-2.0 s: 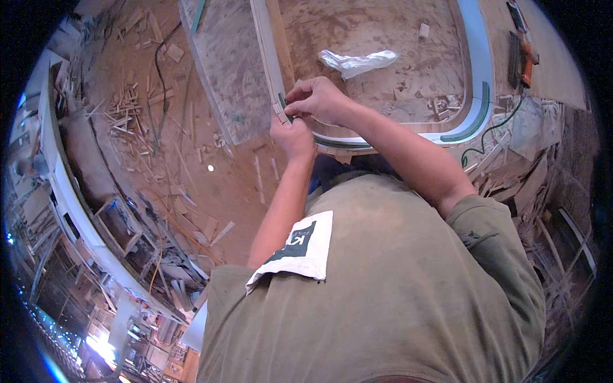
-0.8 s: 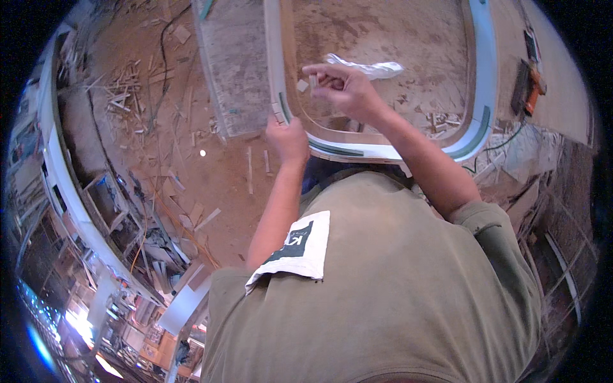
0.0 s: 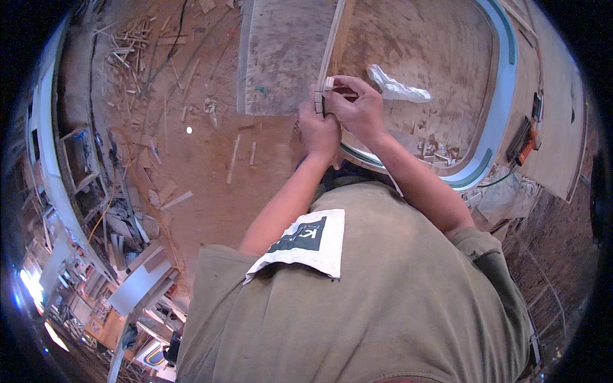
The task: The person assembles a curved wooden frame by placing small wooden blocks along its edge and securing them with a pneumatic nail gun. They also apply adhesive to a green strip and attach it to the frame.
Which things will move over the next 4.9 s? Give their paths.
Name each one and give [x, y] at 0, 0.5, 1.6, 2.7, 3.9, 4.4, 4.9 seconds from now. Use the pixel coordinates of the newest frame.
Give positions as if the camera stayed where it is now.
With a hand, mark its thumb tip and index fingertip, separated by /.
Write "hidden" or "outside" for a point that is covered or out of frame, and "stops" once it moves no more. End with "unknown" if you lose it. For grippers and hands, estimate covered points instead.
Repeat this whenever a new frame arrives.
small pale wooden block: [329, 83] [335, 86] [322, 90] [324, 92] [318, 98] stops
left hand: [327, 108]/[324, 97] [329, 112]/[319, 89] [325, 112]/[325, 97] [326, 111]/[316, 85] [323, 111]/[321, 97] [322, 112]/[326, 100] [323, 109]/[327, 99]
right hand: [331, 93]/[334, 81] [336, 94]/[329, 90] [322, 90]/[329, 89] [325, 90]/[325, 91] [319, 99]/[331, 98] stops

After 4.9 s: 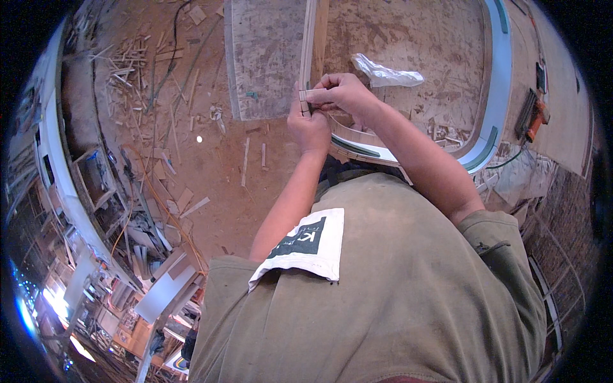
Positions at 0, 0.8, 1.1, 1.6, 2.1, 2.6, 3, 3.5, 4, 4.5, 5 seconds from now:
orange pneumatic nail gun: [534, 116] [534, 116] [534, 116] [535, 125] [551, 152] [374, 87] [365, 91] [364, 92] [471, 90] [369, 86] [367, 87]
small pale wooden block: [306, 95] [429, 41] hidden hidden hidden hidden hidden hidden hidden hidden hidden
curved green strip: [331, 136] [320, 135] [315, 136] [320, 141] [329, 140] [325, 139] [325, 141] [320, 139] [321, 139] [301, 107] [302, 104]
left hand: [314, 105]/[317, 96] [309, 113]/[302, 99] [307, 110]/[298, 98] [309, 112]/[303, 101] [312, 108]/[282, 80] stops
right hand: [308, 96]/[315, 95] [418, 40]/[424, 37] [533, 93]/[536, 94] [534, 132]/[536, 130] [556, 155]/[549, 151] [371, 90]/[374, 96] [360, 94]/[363, 100] [358, 94]/[354, 104] [470, 85]/[470, 99] [362, 84]/[362, 92] [360, 85]/[357, 96]

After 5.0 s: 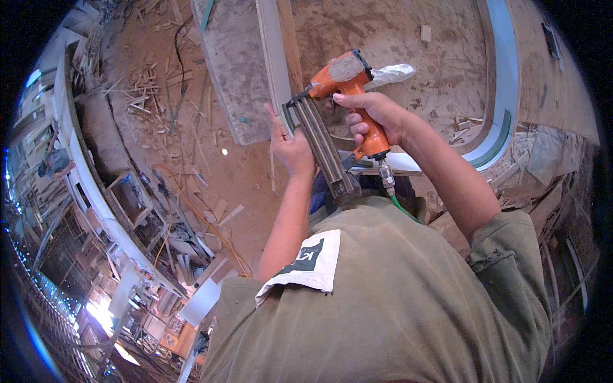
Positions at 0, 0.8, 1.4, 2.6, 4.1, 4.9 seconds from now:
orange pneumatic nail gun: [345, 97] [476, 37] [472, 56] stops
curved green strip: [290, 123] [315, 151] [316, 152] [320, 150] [311, 145] [309, 144]
left hand: [297, 126]/[265, 103] [301, 125]/[268, 102] [300, 125]/[270, 100] [301, 122]/[273, 98] [323, 147]/[329, 163] [323, 147]/[326, 159]
right hand: [337, 96]/[339, 107] [473, 23]/[473, 34] [340, 163]/[337, 149] [336, 167]/[334, 151] [341, 162]/[337, 155] [341, 159]/[337, 154]

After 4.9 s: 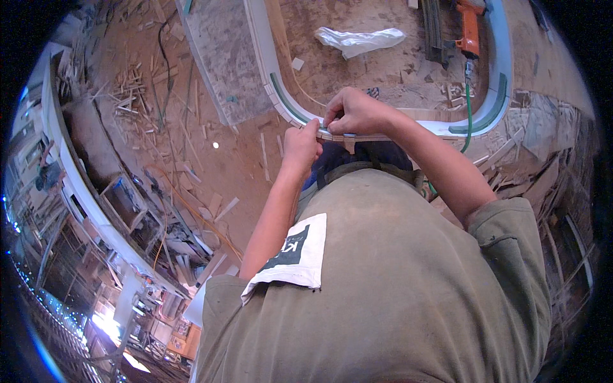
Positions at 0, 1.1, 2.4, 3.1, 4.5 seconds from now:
orange pneumatic nail gun: [462, 23] [462, 23] [462, 23] [460, 17] [337, 73]
small rectangular wooden block: [413, 3] [396, 3] [324, 39] [308, 47] [308, 47]
right hand: [335, 129]/[331, 126] [391, 8]/outside [310, 49]/[315, 37] [466, 16]/[479, 19] [336, 73]/[346, 85]

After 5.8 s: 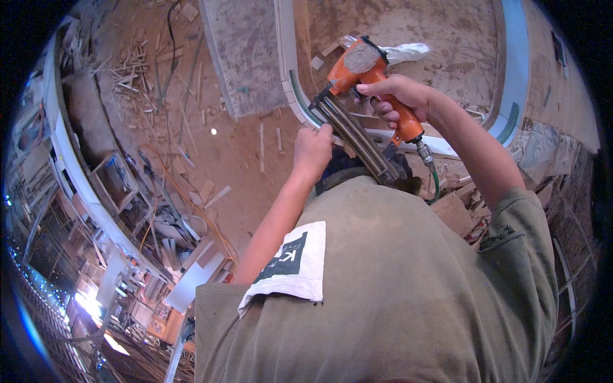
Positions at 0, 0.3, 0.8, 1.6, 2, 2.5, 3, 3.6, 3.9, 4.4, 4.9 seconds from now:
orange pneumatic nail gun: [364, 82] [361, 75] [358, 75] [493, 44] [489, 50] stops
left hand: [328, 126]/[333, 143] [327, 125]/[333, 140] [327, 124]/[334, 138] [327, 122]/[331, 140] [328, 122]/[333, 141] [328, 121]/[331, 140] [329, 122]/[333, 143] [349, 127]/[355, 144] stops
right hand: [359, 87]/[364, 103] [357, 75]/[364, 87] [354, 76]/[361, 89] [492, 32]/[487, 37] [371, 130]/[367, 119] [364, 139]/[363, 134] [362, 151]/[358, 136] [363, 147]/[360, 135] [372, 145]/[363, 133] [376, 142]/[365, 134] [335, 47]/[323, 39]

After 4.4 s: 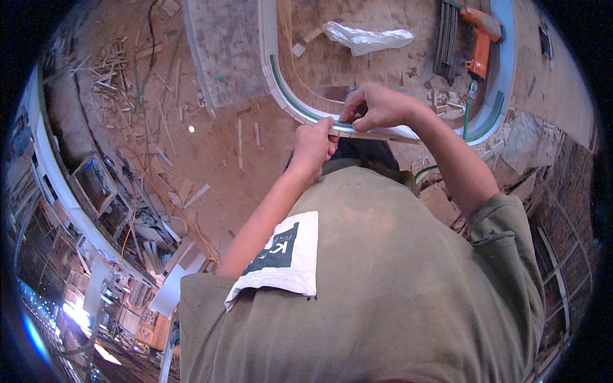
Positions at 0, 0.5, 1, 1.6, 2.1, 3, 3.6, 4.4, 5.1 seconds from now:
small rectangular wooden block: [312, 34] [308, 35] [300, 99] [302, 97] [300, 96] [301, 99] [300, 101] [325, 26] [314, 13]
crumpled white plastic bag: [366, 39] [366, 39] [366, 39] [366, 39] [366, 39] [366, 39] [366, 39] [385, 23] [385, 18]
left hand: [331, 119]/[334, 131] [331, 117]/[336, 132] [329, 118]/[333, 129] [332, 117]/[336, 132] [336, 112]/[339, 130] [327, 110]/[335, 123] [326, 108]/[335, 127] [328, 111]/[334, 129] [325, 105]/[329, 109]
right hand: [359, 129]/[347, 123] [317, 35]/[305, 26] [299, 104]/[303, 95] [298, 108]/[304, 97] [300, 108]/[306, 93] [299, 107]/[302, 98] [301, 103]/[308, 93] [322, 30]/[325, 22] [301, 113]/[305, 105]

